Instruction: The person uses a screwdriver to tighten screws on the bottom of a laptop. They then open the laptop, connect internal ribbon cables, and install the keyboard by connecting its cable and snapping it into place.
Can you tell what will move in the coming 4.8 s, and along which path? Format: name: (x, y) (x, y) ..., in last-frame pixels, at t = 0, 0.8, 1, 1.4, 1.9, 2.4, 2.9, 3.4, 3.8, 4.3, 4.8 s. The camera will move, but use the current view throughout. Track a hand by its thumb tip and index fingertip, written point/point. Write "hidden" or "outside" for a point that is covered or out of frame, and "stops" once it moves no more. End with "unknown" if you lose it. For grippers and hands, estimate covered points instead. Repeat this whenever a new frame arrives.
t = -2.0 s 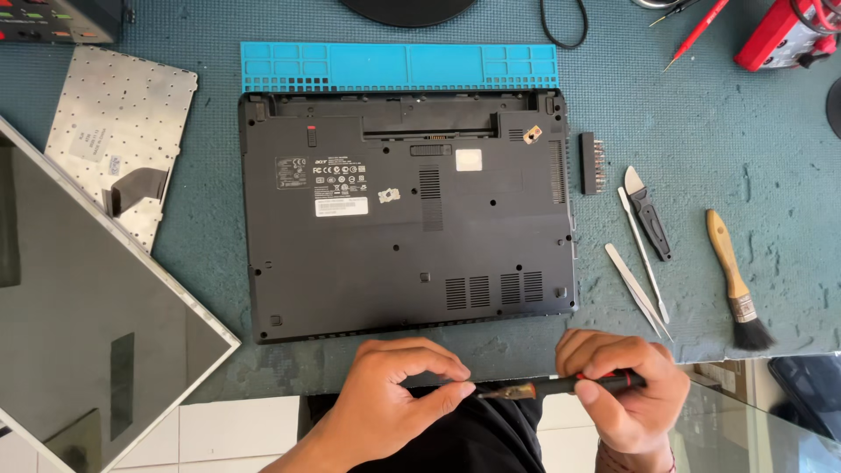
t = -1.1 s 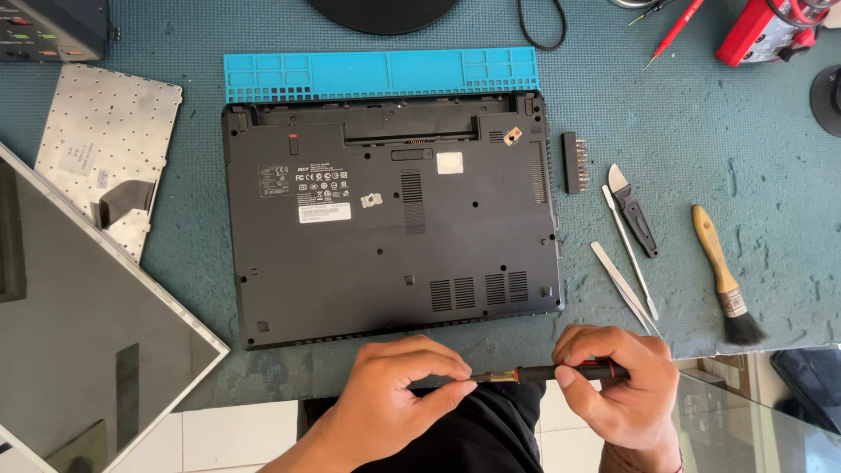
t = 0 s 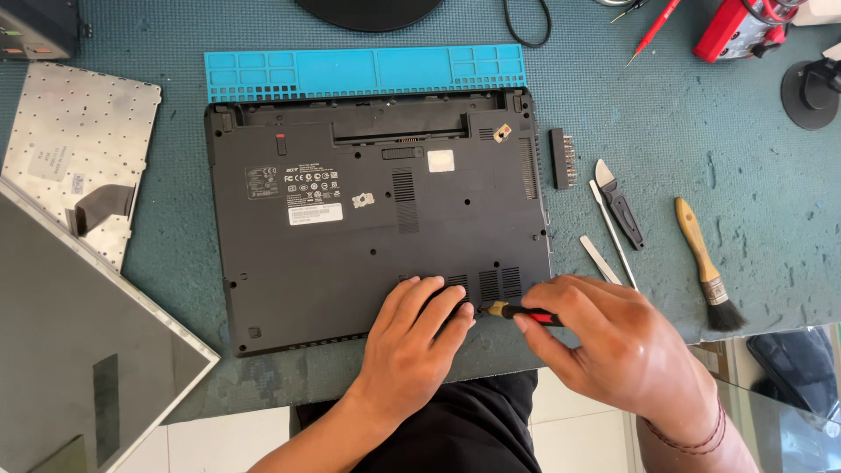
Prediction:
black and red screwdriver: (528, 315) (497, 316) (488, 316) (496, 319) (490, 319) (497, 323) (508, 325) stops
right hand: (522, 318)/(533, 306) (497, 314)/(507, 330) (476, 331)/(516, 334) (483, 330)/(541, 342) (516, 339)/(515, 340) (496, 329)/(538, 346) (507, 345)/(510, 306) (498, 337)/(538, 345) (499, 334)/(544, 335) (518, 351)/(507, 313) (501, 338)/(545, 342)

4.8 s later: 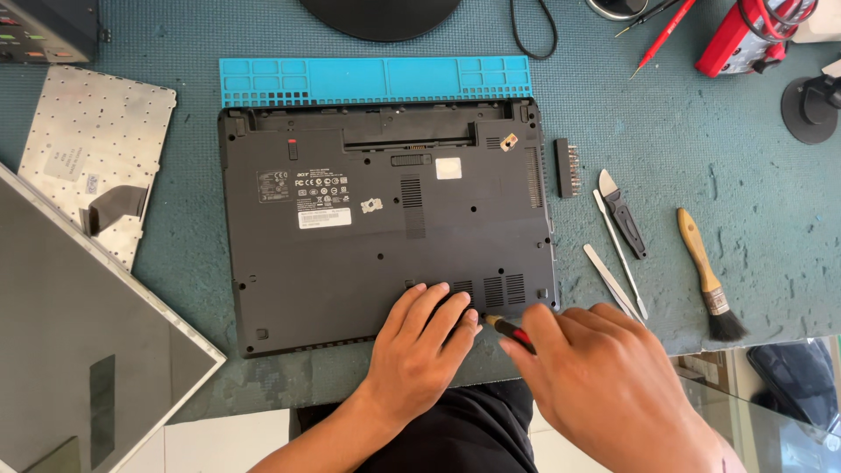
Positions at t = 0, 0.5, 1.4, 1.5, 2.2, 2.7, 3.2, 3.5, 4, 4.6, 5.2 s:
black and red screwdriver: (515, 334) (512, 332) (505, 333) (516, 331) (506, 332) (506, 331) (511, 333) (512, 331) (531, 348) (513, 354) (504, 372)
left hand: (470, 310)/(468, 321) (467, 311)/(466, 324) (467, 312)/(466, 323) (469, 312)/(466, 323) (469, 311)/(466, 324) (466, 311)/(465, 324) (467, 311)/(466, 322) (469, 311)/(467, 322) (466, 366)/(468, 342) (460, 368)/(455, 372) (454, 384)/(462, 385)
right hand: (506, 343)/(550, 348) (509, 355)/(517, 318) (510, 348)/(535, 349) (501, 338)/(555, 346) (500, 343)/(543, 353) (518, 347)/(530, 337) (506, 342)/(548, 349) (508, 340)/(549, 341) (534, 358)/(537, 338) (514, 364)/(518, 347) (503, 375)/(508, 369)

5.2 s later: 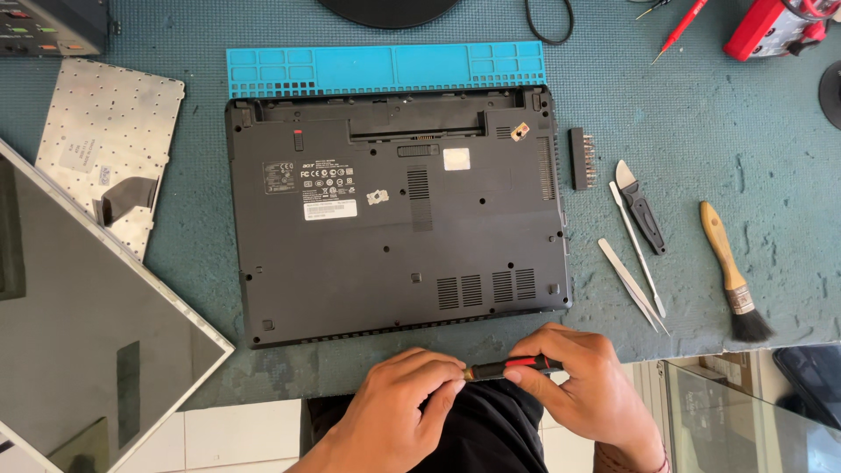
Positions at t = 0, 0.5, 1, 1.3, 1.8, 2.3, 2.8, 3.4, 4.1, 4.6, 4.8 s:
black and red screwdriver: (510, 368) (504, 352) (495, 362) (486, 368) (461, 356) (435, 333) (385, 335) (384, 333) (383, 331) stops
left hand: (457, 379)/(466, 380) (433, 372)/(429, 379) (412, 380)/(390, 379) (407, 382)/(392, 383) (385, 377)/(376, 384) (394, 343)/(367, 336) (383, 324)/(368, 329) (372, 321)/(368, 332) (377, 321)/(368, 334) (375, 326)/(369, 330) (365, 317)/(368, 332)
right hand: (509, 371)/(514, 364) (511, 360)/(515, 347) (516, 368)/(512, 351) (504, 374)/(502, 355) (472, 366)/(475, 338) (426, 345)/(437, 310) (397, 349)/(389, 323) (427, 344)/(410, 360) (417, 354)/(398, 350) (381, 355)/(414, 356) (412, 358)/(386, 337)

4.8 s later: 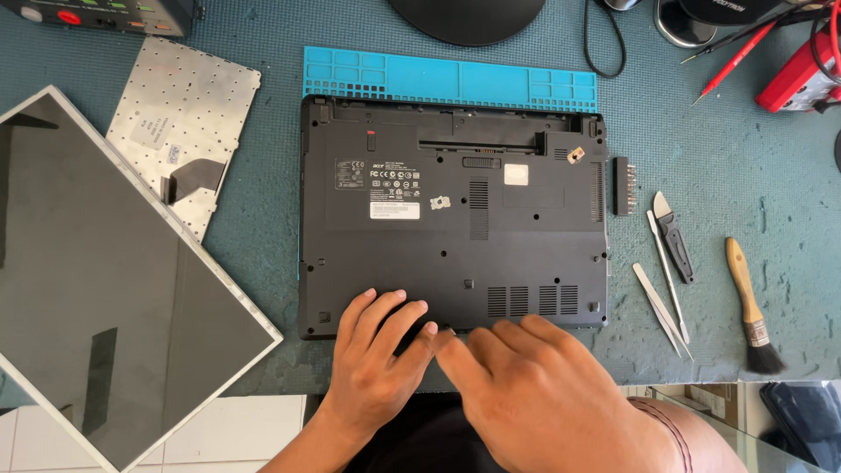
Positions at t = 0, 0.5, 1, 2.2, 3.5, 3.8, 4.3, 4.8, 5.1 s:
black and red screwdriver: (445, 328) (448, 333) (456, 337) (450, 331) (447, 331) (451, 332) (457, 335) (468, 341) (515, 346)
left hand: (426, 317)/(428, 332) (442, 327)/(429, 331) (440, 325)/(429, 332) (441, 325)/(427, 332) (439, 324)/(431, 332) (434, 318)/(429, 331) (442, 324)/(429, 332) (446, 325)/(429, 330) (465, 355)/(438, 324)
right hand: (479, 361)/(453, 339) (455, 349)/(487, 370) (449, 353)/(495, 358) (482, 347)/(483, 361) (498, 362)/(465, 345) (460, 364)/(457, 337) (477, 352)/(493, 359) (465, 353)/(508, 354) (505, 351)/(524, 339)

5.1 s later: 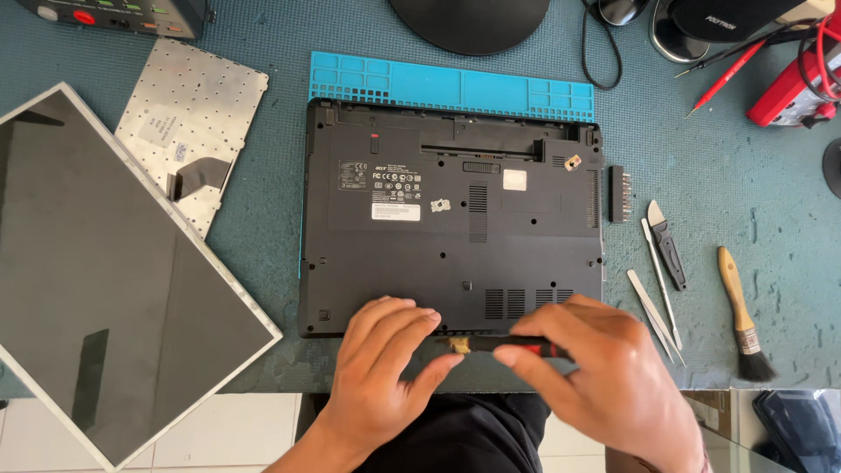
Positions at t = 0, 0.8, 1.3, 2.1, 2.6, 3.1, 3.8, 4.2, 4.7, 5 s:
black and red screwdriver: (510, 346) (522, 352) (528, 353) (487, 357) (463, 336) (373, 334) (264, 347) hidden hidden hidden
left hand: (460, 355)/(435, 323) (461, 360)/(466, 362) (453, 367)/(442, 366) (389, 372)/(404, 370) (374, 365)/(374, 368) (341, 353)/(295, 328) (317, 327)/(291, 321) (285, 319)/(293, 327) (322, 331)/(289, 327) (283, 330)/(289, 331)
right hand: (500, 350)/(518, 339) (525, 342)/(524, 350) (545, 341)/(538, 342) (498, 344)/(497, 349) (465, 341)/(477, 326) (372, 344)/(392, 311) (275, 349)/(262, 336) (263, 367)/(304, 367) (287, 357)/(265, 328) (270, 366)/(278, 334)

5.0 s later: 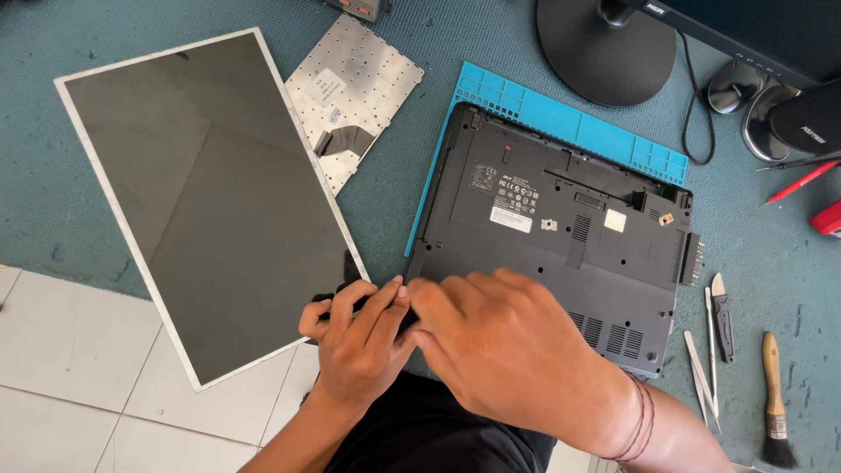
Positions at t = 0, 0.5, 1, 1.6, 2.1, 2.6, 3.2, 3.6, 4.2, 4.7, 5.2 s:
left hand: (399, 298)/(403, 300) (431, 298)/(402, 297) (405, 290)/(403, 296) (398, 288)/(404, 297) (402, 290)/(403, 299) (407, 287)/(403, 305) (400, 288)/(404, 296) (391, 287)/(404, 297) (393, 290)/(404, 298) (412, 286)/(402, 298) (394, 289)/(404, 297)
right hand: (415, 323)/(424, 296) (433, 317)/(460, 332) (406, 311)/(467, 329) (416, 317)/(456, 333) (411, 317)/(464, 328) (456, 334)/(419, 296) (416, 321)/(468, 325) (419, 323)/(456, 334) (413, 314)/(463, 335) (460, 327)/(429, 304) (414, 323)/(470, 330)

